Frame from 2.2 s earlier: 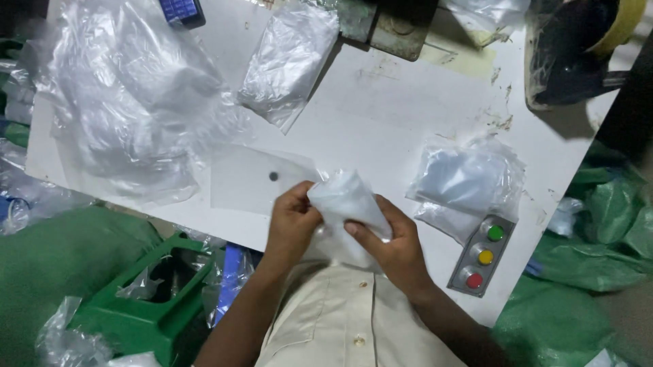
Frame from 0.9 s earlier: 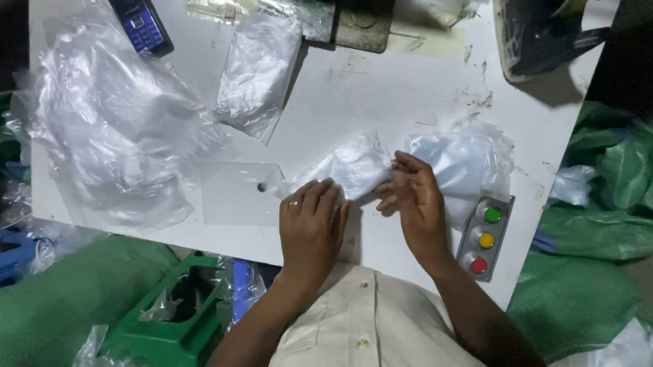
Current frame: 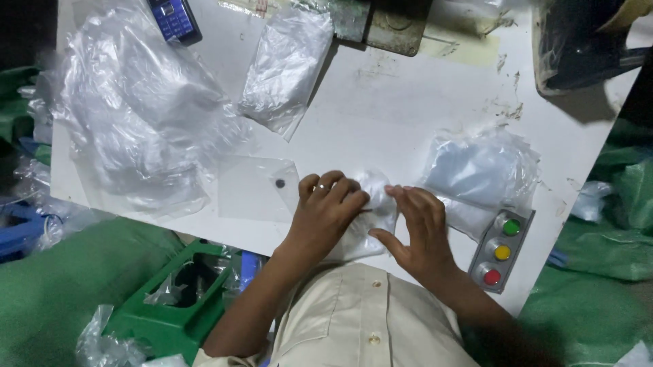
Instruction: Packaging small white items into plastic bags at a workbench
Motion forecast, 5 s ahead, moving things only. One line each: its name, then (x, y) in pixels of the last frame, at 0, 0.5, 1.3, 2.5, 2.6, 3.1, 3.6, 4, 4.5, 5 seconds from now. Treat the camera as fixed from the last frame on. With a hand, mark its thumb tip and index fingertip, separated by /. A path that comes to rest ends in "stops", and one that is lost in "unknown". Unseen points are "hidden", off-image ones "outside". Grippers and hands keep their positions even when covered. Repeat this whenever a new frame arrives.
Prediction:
small white plastic packet: (367, 212) (361, 240) (387, 191) outside hidden hidden hidden hidden hidden hidden
bluish-white plastic packet: (482, 171) (482, 171) (482, 171) (482, 171) (482, 171) (379, 155) (376, 177) (374, 234) (372, 240) (378, 186)
left hand: (367, 204)/(361, 202) (355, 218)/(345, 205) (395, 227)/(392, 225) (326, 190)/(295, 181) (314, 175)/(290, 166) (393, 203)/(377, 164) (371, 167)/(374, 145) (374, 222)/(371, 199) (358, 217)/(358, 213) (368, 218)/(366, 220)
right hand: (371, 233)/(394, 190) (370, 226)/(374, 216) outside (618, 243)/outside (533, 212)/(553, 208) (390, 177)/(421, 153) (384, 184)/(408, 144) (387, 230)/(396, 190) (386, 222)/(395, 217) outside

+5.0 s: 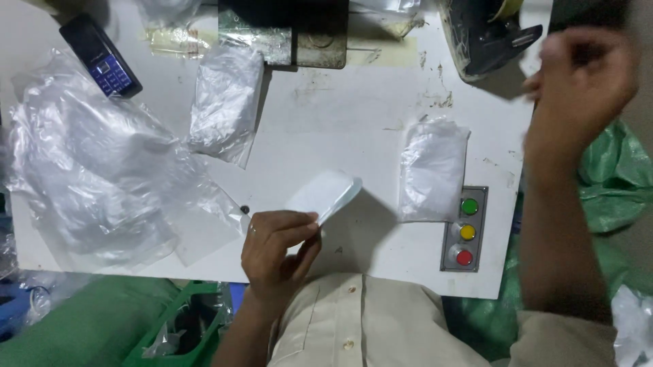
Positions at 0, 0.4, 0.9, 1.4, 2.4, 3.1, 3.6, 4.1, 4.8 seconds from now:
bluish-white plastic packet: (326, 197) (332, 185) (371, 203) (620, 181) hidden hidden hidden hidden hidden
white plastic packet: (434, 170) (434, 170) (434, 170) (439, 173) (357, 212) (356, 244) (329, 195) (338, 182) (441, 211)
left hand: (319, 229)/(313, 232) (342, 217)/(338, 218) (379, 229)/(380, 228) (428, 163)/(424, 154) (341, 205)/(342, 199) (347, 231)/(340, 226) (334, 221)/(325, 225) (358, 210)/(358, 216) (409, 197)/(407, 183)
right hand: (551, 36)/(567, 38) (517, 66)/(531, 80) (395, 212)/(405, 212) (578, 207)/(628, 194) (359, 267)/(350, 236) (363, 237)/(365, 227) (550, 26)/(559, 33) (488, 94)/(487, 115) (451, 207)/(454, 199)

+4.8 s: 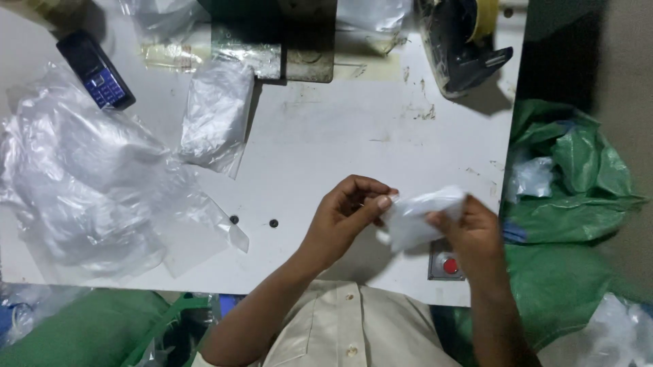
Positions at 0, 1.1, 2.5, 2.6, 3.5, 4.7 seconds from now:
stack of small plastic pouches: hidden outside (352, 290) (360, 283) (308, 239) (375, 174)
stack of small plastic pouches: hidden outside (334, 155) stops
left hand: (390, 202)/(389, 189) outside (334, 311)/(349, 271) (335, 306)/(308, 323) (288, 249)/(297, 245) (205, 236)/(205, 238)
right hand: (434, 214)/(438, 206) outside (403, 346)/(405, 327) (387, 285)/(389, 261) (321, 256)/(328, 232) (373, 185)/(382, 152)

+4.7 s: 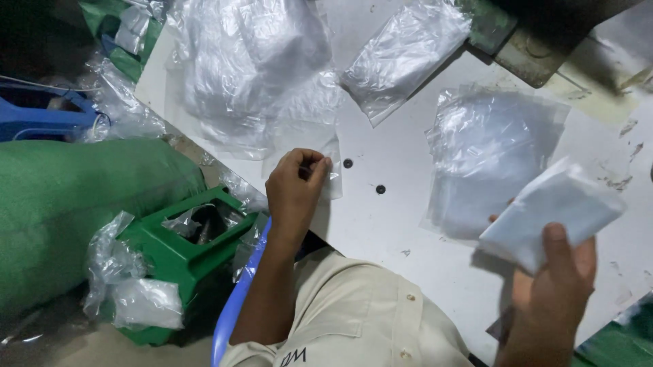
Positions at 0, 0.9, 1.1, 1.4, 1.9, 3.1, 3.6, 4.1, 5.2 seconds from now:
stack of small plastic pouches: (551, 214) (430, 237) (444, 211) (408, 232) (376, 191) (386, 215) (374, 238) (400, 219) (457, 231)
clear plastic bag: (303, 158) (349, 186) (390, 200) (396, 200) (373, 190) (385, 216) (373, 239) (388, 217) (446, 229)
left hand: (325, 162)/(322, 163) (383, 195)/(363, 191) (377, 162)/(381, 184) (419, 189)/(410, 202) (420, 215)/(414, 210) (382, 217)/(377, 206) (374, 220)/(369, 209) (381, 223)/(380, 223) (448, 243)/(452, 237)
right hand: (550, 225)/(568, 195) (417, 244)/(424, 202) (429, 216)/(439, 210) (414, 225)/(412, 209) (404, 239)/(394, 240) (389, 234)/(409, 190) (392, 226)/(395, 218) (589, 199)/(613, 184) (459, 237)/(458, 248)

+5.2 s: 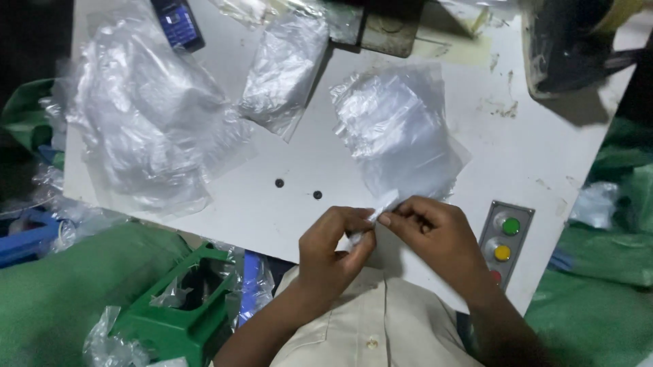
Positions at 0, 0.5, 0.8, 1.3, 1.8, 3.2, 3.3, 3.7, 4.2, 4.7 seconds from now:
stack of small plastic pouches: (375, 214) (625, 218) hidden hidden hidden hidden hidden hidden hidden hidden
stack of small plastic pouches: (400, 135) (400, 135) (400, 135) (392, 142) (413, 183) (376, 210) (392, 200) (406, 203) (349, 207) (346, 183)
clear plastic bag: (375, 214) (625, 218) hidden hidden hidden hidden hidden hidden hidden hidden
clear plastic bag: (225, 148) (225, 148) (225, 148) (225, 148) (225, 148) (225, 148) (225, 148) (225, 155) (322, 196) (341, 175)
left hand: (369, 229)/(367, 223) (361, 201)/(364, 200) (358, 174)/(350, 166) (392, 138)/(330, 111) (392, 216)/(376, 190) (350, 219)/(359, 219) (328, 214)/(319, 162) (204, 154)/(213, 166) (335, 206)/(332, 206) (365, 187)/(360, 192)
right hand: (382, 218)/(389, 228) (611, 233)/(642, 242) (560, 222)/(576, 207) (438, 177)/(471, 143) (414, 226)/(440, 173) (372, 232)/(366, 203) (368, 221)/(368, 198) (379, 232)/(381, 201) (349, 222)/(353, 220) (378, 228)/(365, 213)

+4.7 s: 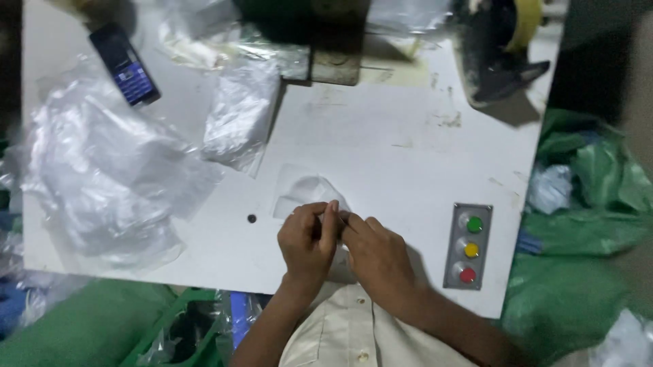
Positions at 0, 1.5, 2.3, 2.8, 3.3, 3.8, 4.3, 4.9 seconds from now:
stack of small plastic pouches: (318, 202) (347, 185) (344, 247) (338, 248) (335, 194) (346, 193) (368, 190) (587, 179)
clear plastic bag: (311, 196) (349, 187) (346, 249) (340, 249) (336, 197) (347, 193) (368, 190) (586, 179)
left hand: (333, 206)/(329, 212) (336, 184)/(336, 169) (335, 228)/(335, 222) (330, 229)/(325, 221) (335, 229)/(324, 227) (356, 224)/(353, 227) (385, 219)/(377, 222) (254, 146)/(244, 131)
right hand: (353, 243)/(339, 230) (340, 258)/(337, 222) (359, 245)/(365, 207) (347, 233)/(352, 226) (514, 86)/(538, 85) (526, 94)/(537, 109) (388, 210)/(393, 214) (574, 200)/(608, 195)

